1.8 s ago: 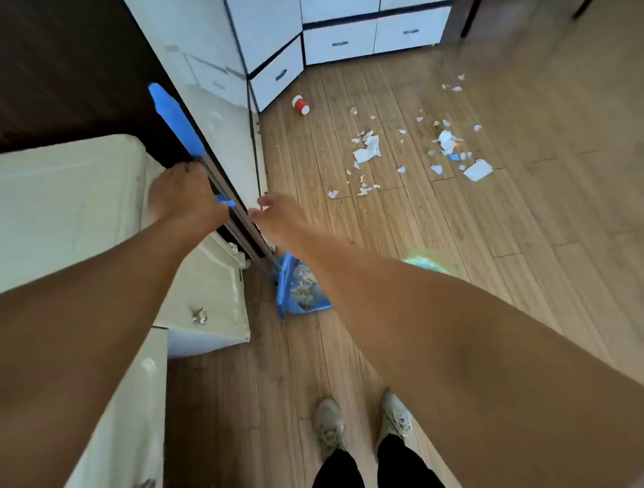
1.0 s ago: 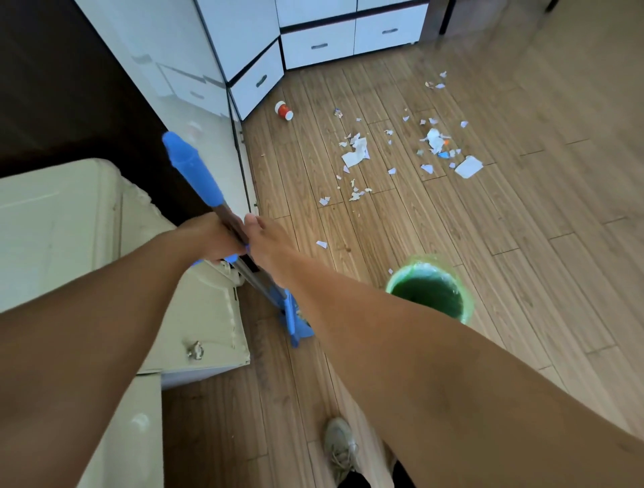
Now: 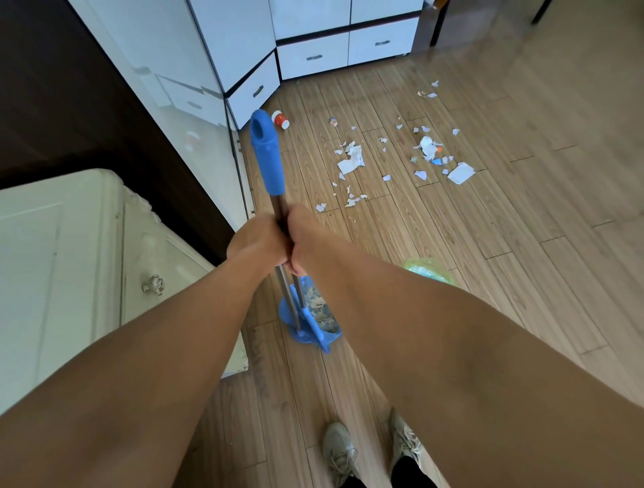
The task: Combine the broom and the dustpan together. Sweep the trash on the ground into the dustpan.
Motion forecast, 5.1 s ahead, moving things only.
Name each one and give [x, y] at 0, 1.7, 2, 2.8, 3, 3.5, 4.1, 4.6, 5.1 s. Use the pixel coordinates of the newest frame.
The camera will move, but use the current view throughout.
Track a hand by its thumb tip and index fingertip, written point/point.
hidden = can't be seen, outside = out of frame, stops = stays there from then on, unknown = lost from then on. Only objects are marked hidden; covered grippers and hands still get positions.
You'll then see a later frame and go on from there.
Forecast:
blue broom with metal shaft: [287, 241] [570, 146] [613, 141] [623, 87] [611, 80] [572, 69] [543, 58] [520, 49] [546, 13]
blue long-handled dustpan: [308, 312] [479, 195] [548, 185] [600, 100] [601, 87] [582, 76] [546, 64] [536, 59] [540, 36]
pile of torn paper scraps: [394, 158] [394, 158] [394, 158] [394, 158] [394, 158] [515, 58] [481, 59] [463, 56] [358, 161]
left hand: [279, 234]/[277, 242] [463, 139]/[461, 136] [537, 131]/[531, 129] [576, 69]/[585, 62] [576, 58]/[582, 54] [561, 44]/[553, 46] [520, 44]/[518, 45] [510, 44]/[507, 42] [529, 22]/[514, 29]
right hand: [279, 215]/[272, 225] [550, 150]/[576, 134] [594, 146]/[598, 141] [607, 99]/[620, 89] [592, 93]/[602, 86] [561, 97]/[563, 89] [536, 82]/[536, 77] [517, 72]/[519, 67] [543, 32]/[538, 31]

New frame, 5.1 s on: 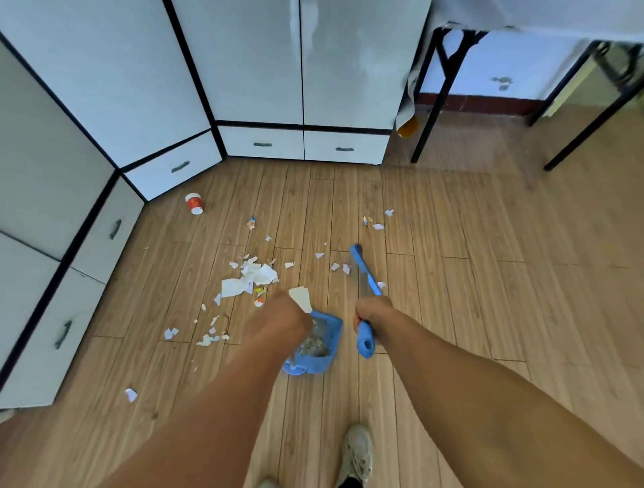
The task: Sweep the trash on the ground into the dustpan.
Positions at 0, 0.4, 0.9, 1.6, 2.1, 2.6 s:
blue broom with metal shaft: [364, 292] [382, 278] [369, 250] [375, 205] [390, 181] [402, 161]
blue long-handled dustpan: [314, 344] [354, 303] [355, 288] [337, 238] [359, 207] [379, 181]
left hand: [300, 317]/[289, 310] [327, 290]/[321, 282] [348, 278]/[334, 276] [360, 225]/[350, 227] unknown
right hand: [364, 311]/[358, 306] [381, 300]/[375, 299] [369, 273]/[367, 270] [375, 222]/[372, 220] unknown

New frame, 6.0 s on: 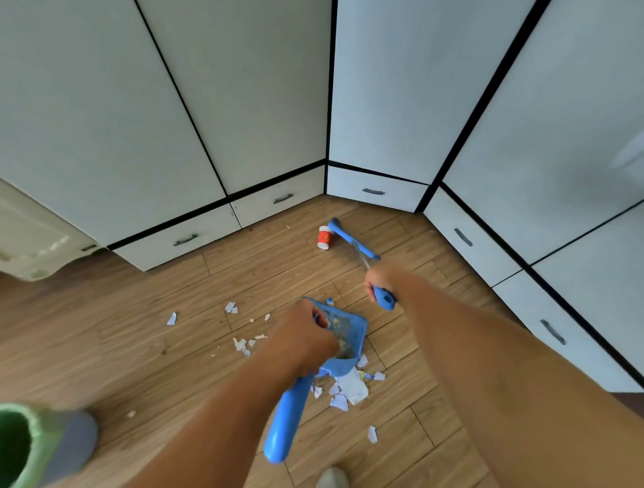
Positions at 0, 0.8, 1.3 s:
blue broom with metal shaft: [365, 262] [293, 298] [294, 263]
blue long-handled dustpan: [337, 339] [266, 352] [261, 335]
red paper cup: [325, 237] [243, 302] hidden
left hand: [324, 339]/[324, 325] [253, 361]/[252, 345] [247, 351]/[245, 334]
right hand: [370, 280]/[357, 280] [320, 326]/[315, 336] [299, 281]/[295, 282]

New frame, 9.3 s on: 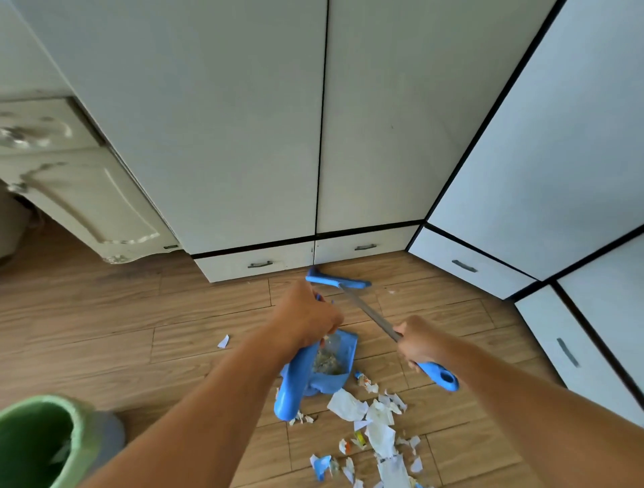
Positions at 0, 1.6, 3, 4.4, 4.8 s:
blue broom with metal shaft: [376, 317] [346, 328] [318, 336] [452, 355] [463, 413]
blue long-handled dustpan: [326, 362] [285, 382] [270, 430] [407, 463] [430, 473]
left hand: [331, 322]/[331, 316] [284, 340]/[280, 336] [260, 379]/[258, 380] [390, 411]/[394, 411] [423, 413]/[428, 409]
right hand: [405, 345]/[395, 330] [366, 351]/[360, 339] [346, 357]/[336, 345] [478, 385]/[474, 396] [501, 448]/[480, 432]

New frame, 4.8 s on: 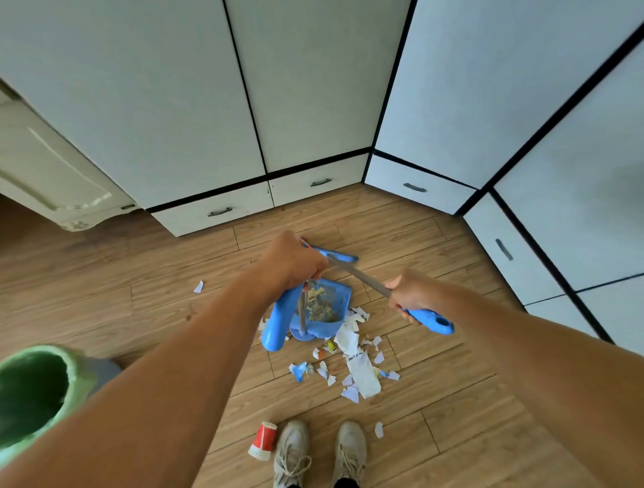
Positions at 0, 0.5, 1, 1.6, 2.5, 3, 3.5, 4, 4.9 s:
blue broom with metal shaft: [372, 284] [352, 320] [351, 392] outside outside outside outside outside outside
blue long-handled dustpan: [319, 309] [283, 347] [253, 440] outside outside outside outside outside outside
red paper cup: [264, 441] [264, 441] [264, 441] [264, 441] [264, 441] [264, 441] [264, 441] [264, 441] [248, 406]
pile of torn paper scraps: [349, 352] [349, 351] [349, 362] [334, 381] [262, 411] [206, 457] outside outside outside
left hand: [314, 270]/[316, 265] [281, 307]/[283, 299] [264, 385]/[260, 384] [215, 479]/outside outside/[66, 479] outside outside outside outside
right hand: [397, 301]/[388, 297] [380, 350]/[369, 336] [377, 435]/[364, 436] outside outside outside outside outside outside

